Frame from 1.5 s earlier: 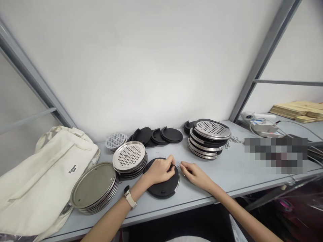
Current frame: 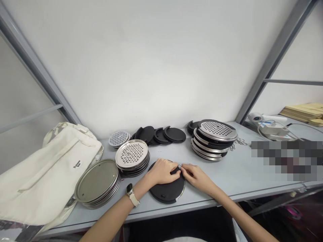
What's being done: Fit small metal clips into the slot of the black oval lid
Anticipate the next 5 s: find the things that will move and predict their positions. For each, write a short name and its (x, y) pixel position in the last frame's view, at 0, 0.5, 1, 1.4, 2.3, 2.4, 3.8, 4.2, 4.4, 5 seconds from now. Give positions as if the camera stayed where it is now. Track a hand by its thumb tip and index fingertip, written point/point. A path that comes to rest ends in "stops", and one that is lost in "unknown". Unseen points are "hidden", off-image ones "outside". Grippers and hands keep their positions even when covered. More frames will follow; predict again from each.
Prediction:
left hand: (178, 172)/(173, 173) (179, 173)/(175, 173) (175, 166)/(171, 167) (175, 170)/(172, 170) (177, 174)/(173, 173) (177, 173)/(173, 172) (178, 171)/(173, 170) (176, 167)/(172, 167) (175, 168)/(172, 168) (177, 173)/(173, 171)
right hand: (181, 169)/(186, 178) (182, 170)/(189, 177) (185, 168)/(193, 175) (185, 167)/(188, 174) (180, 168)/(181, 176) (180, 167)/(183, 176) (181, 168)/(183, 175) (181, 171)/(185, 180) (183, 166)/(188, 176) (182, 168)/(183, 175)

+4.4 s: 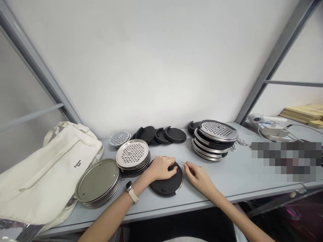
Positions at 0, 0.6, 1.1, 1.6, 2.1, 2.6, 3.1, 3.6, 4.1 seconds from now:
right hand: (184, 166)/(189, 176) (182, 168)/(183, 176) (181, 168)/(182, 175) (182, 168)/(185, 176) (182, 167)/(185, 175) (183, 166)/(185, 175) (182, 168)/(185, 177) stops

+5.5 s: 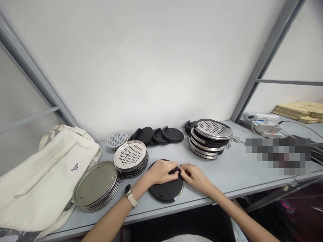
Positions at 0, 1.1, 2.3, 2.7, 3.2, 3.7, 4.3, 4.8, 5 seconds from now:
small metal clip: (179, 166) (179, 166) (178, 164) (182, 158) (177, 164) (177, 165) (177, 165) (178, 165) (180, 162)
right hand: (180, 169)/(186, 177) (180, 169)/(185, 178) (181, 167)/(183, 173) (185, 161)/(185, 167) (180, 165)/(182, 172) (180, 166)/(181, 173) (180, 166)/(181, 173) (180, 166)/(184, 174) (182, 163)/(187, 171)

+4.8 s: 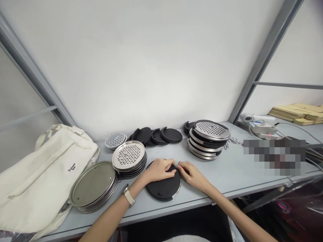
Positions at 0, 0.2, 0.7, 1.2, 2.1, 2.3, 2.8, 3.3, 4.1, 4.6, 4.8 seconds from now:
left hand: (174, 173)/(172, 170) (172, 169)/(174, 168) (172, 167)/(169, 163) (174, 173)/(173, 169) (175, 173)/(178, 166) (175, 173)/(176, 166) (175, 173)/(178, 166) (175, 173)/(176, 166) (175, 172)/(176, 166) stops

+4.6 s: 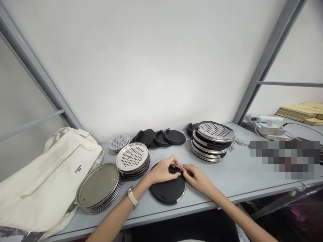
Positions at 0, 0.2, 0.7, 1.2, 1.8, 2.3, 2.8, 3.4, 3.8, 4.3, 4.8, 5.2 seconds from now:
left hand: (179, 175)/(179, 167) (179, 174)/(179, 166) (176, 170)/(179, 165) (178, 172)/(175, 171) (179, 174)/(180, 168) (178, 174)/(178, 170) (179, 174)/(179, 171) (175, 170)/(177, 166) (175, 169)/(173, 167) (179, 177)/(177, 174) (178, 173)/(178, 168) (178, 173)/(177, 171)

